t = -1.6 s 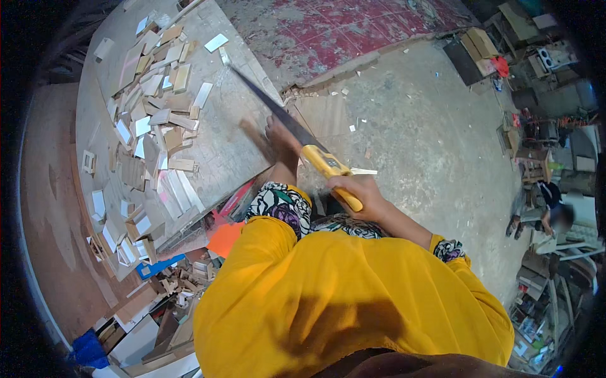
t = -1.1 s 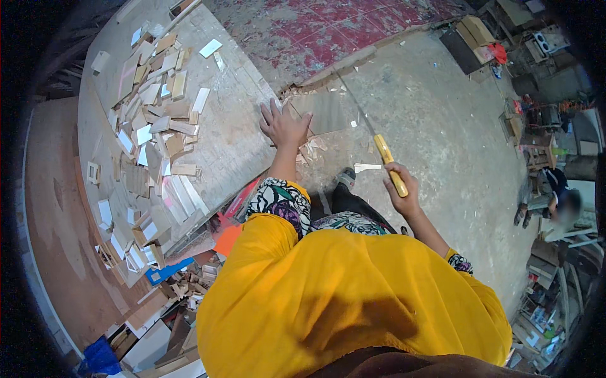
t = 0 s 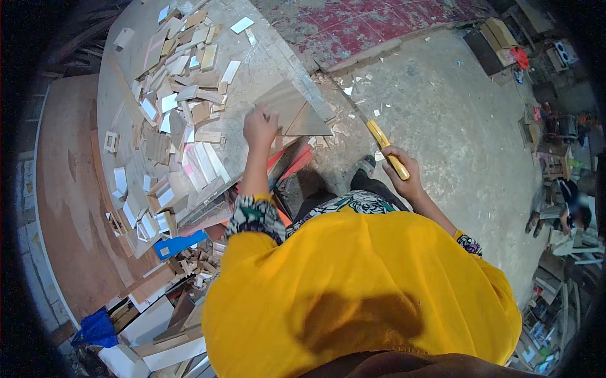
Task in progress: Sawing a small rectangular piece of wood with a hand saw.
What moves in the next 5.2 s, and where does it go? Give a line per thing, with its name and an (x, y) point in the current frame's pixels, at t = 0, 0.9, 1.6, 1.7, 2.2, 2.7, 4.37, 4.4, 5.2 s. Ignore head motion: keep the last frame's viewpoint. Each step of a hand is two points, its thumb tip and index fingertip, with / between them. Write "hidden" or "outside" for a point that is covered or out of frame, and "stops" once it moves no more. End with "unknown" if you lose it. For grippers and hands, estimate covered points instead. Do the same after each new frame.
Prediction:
hand saw with yellow handle: (365, 120) (355, 135) (321, 150) (323, 148) (312, 147) (307, 153) (303, 142) (301, 141) (319, 163)
thin brown wood piece: (291, 112) (284, 128) (274, 126) (276, 126) (276, 123) (278, 121) (281, 116) (280, 116) (276, 118)
left hand: (276, 116)/(264, 107) (265, 114)/(260, 116) (255, 131)/(242, 130) (263, 132)/(244, 127) (276, 127)/(258, 113) (272, 129)/(260, 114) (266, 120)/(262, 113) (266, 120)/(262, 113) (264, 118)/(256, 111)
right hand: (384, 166)/(384, 153) (378, 184)/(376, 171) (353, 195)/(349, 181) (353, 195)/(348, 180) (342, 196)/(337, 177) (341, 205)/(331, 187) (331, 188)/(325, 171) (330, 188)/(323, 172) (359, 210)/(347, 197)

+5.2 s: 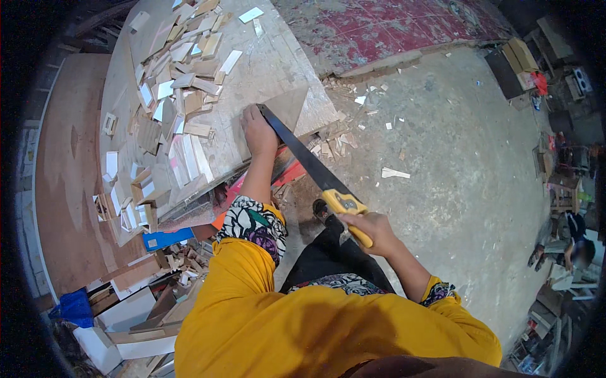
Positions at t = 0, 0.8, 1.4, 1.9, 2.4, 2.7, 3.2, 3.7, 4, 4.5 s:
hand saw with yellow handle: (316, 172) (318, 171) (290, 137) (281, 131) (293, 139) (293, 142) (286, 129) (281, 134) (301, 160) (305, 161)
right hand: (356, 232)/(344, 216) (360, 228)/(348, 211) (324, 193)/(313, 170) (318, 188)/(305, 164) (323, 200)/(311, 177) (324, 195)/(315, 170) (319, 188)/(306, 163) (314, 196)/(301, 169) (327, 215)/(317, 192) (333, 219)/(323, 198)

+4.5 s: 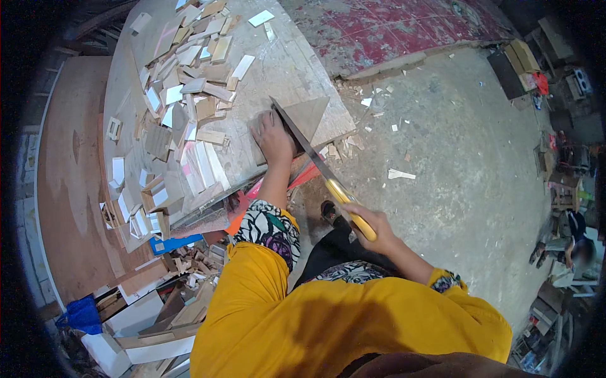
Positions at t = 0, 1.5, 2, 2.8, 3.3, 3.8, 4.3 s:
hand saw with yellow handle: (323, 168) (321, 163) (334, 169) (343, 178) (330, 166) (335, 167) (336, 167)
left hand: (277, 125)/(273, 113) (291, 146)/(278, 124) (295, 151)/(278, 121) (294, 150)/(282, 125) stops
right hand: (350, 224)/(341, 205) (360, 219)/(350, 200) (367, 223)/(360, 208) (374, 228)/(373, 208) (364, 210)/(356, 191) (371, 215)/(362, 197) (372, 212)/(363, 193)

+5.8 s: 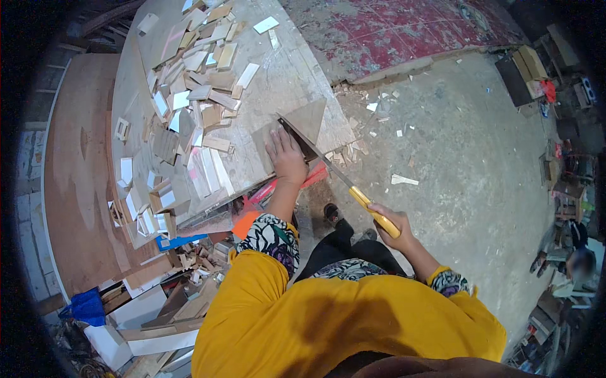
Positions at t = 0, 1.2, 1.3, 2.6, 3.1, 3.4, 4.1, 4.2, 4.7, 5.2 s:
hand saw with yellow handle: (340, 175) (338, 174) (327, 160) (348, 177) (342, 179) (338, 184) (339, 183) (335, 183) (338, 186) (345, 186)
right hand: (375, 220)/(367, 203) (367, 219)/(362, 201) (358, 203)/(352, 184) (380, 220)/(374, 202) (371, 228)/(367, 208) (359, 241)/(357, 222) (367, 237)/(362, 221) (363, 239)/(356, 225) (366, 242)/(360, 227) (374, 242)/(368, 227)

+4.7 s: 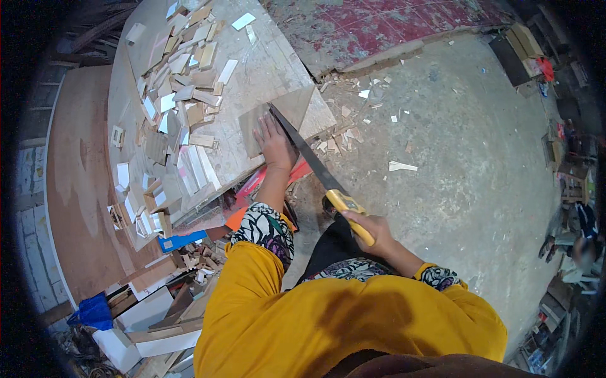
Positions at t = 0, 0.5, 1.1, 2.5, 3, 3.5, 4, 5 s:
hand saw with yellow handle: (321, 173) (329, 173) (316, 162) (326, 158) (326, 160) (314, 155) (305, 136) (316, 149)
left hand: (288, 138)/(273, 115) (288, 137)/(275, 116) (294, 140)/(276, 119) (267, 107)/(264, 101) (268, 108)/(266, 101) (269, 108)/(266, 105) (276, 118)/(269, 110) (274, 114)/(269, 104)
right hand: (355, 230)/(346, 214) (365, 229)/(356, 214) (347, 210)/(338, 190) (356, 213)/(351, 194) (363, 215)/(355, 196) (348, 215)/(334, 195) (344, 187)/(334, 164) (348, 203)/(339, 179)

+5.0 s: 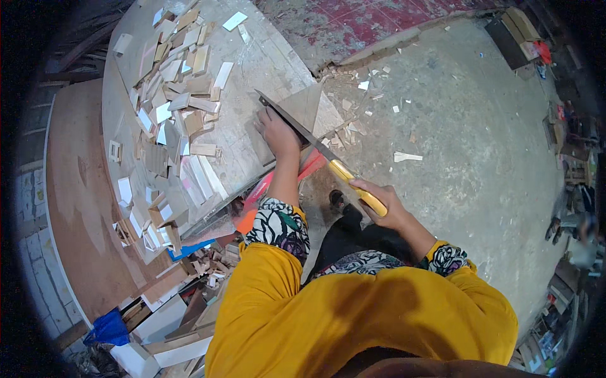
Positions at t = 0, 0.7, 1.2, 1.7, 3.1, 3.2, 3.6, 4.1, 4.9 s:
hand saw with yellow handle: (324, 152) (323, 157) (332, 165) (327, 165) (326, 162) (308, 139) (333, 167) (329, 155) (316, 145)
right hand: (361, 205)/(350, 182) (356, 207)/(348, 187) (363, 215)/(354, 196) (359, 218)/(351, 199) (359, 211)/(349, 190) (348, 191)/(338, 168) (371, 218)/(361, 197) (369, 205)/(357, 184) (362, 195)/(349, 175)

